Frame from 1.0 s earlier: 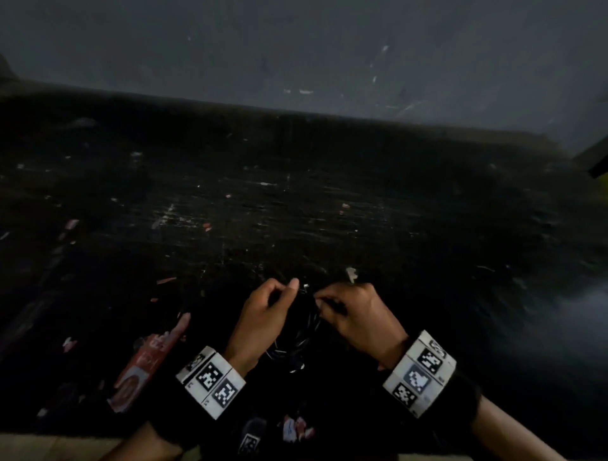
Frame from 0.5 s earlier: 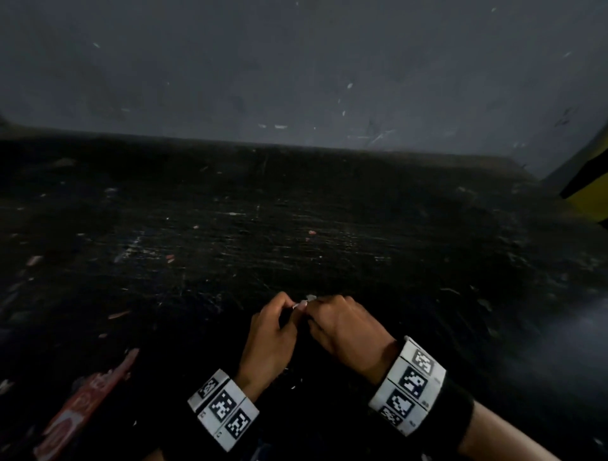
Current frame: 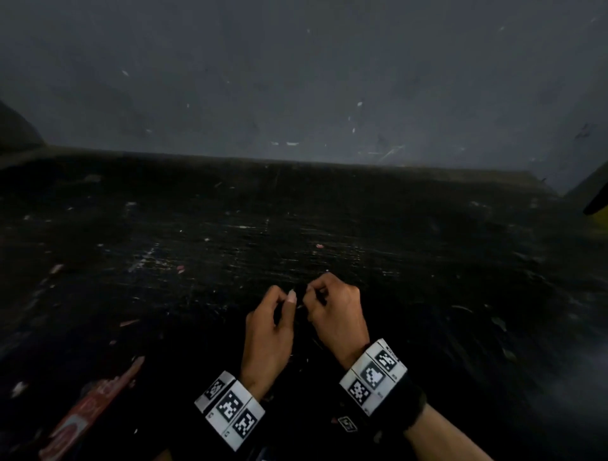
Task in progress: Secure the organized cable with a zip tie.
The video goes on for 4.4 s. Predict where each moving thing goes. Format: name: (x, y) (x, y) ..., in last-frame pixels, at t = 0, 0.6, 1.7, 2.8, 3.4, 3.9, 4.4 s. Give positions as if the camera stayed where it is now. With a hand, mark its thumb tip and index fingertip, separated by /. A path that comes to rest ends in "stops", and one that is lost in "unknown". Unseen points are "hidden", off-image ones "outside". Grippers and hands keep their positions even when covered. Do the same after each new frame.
coiled black cable: (300, 331) (294, 310) (295, 308) (302, 322) (308, 315) (322, 321) (321, 332)
left hand: (293, 292)/(293, 312) (268, 260)/(271, 282) (283, 259)/(277, 269) (300, 284)/(296, 294) (307, 291)/(311, 288) (293, 321)/(294, 315) (291, 331)/(288, 327)
right hand: (305, 290)/(305, 293) (299, 285)/(299, 280) (304, 284)/(300, 288) (306, 290)/(302, 283) (323, 285)/(323, 278) (351, 318)/(352, 316) (349, 331)/(354, 331)

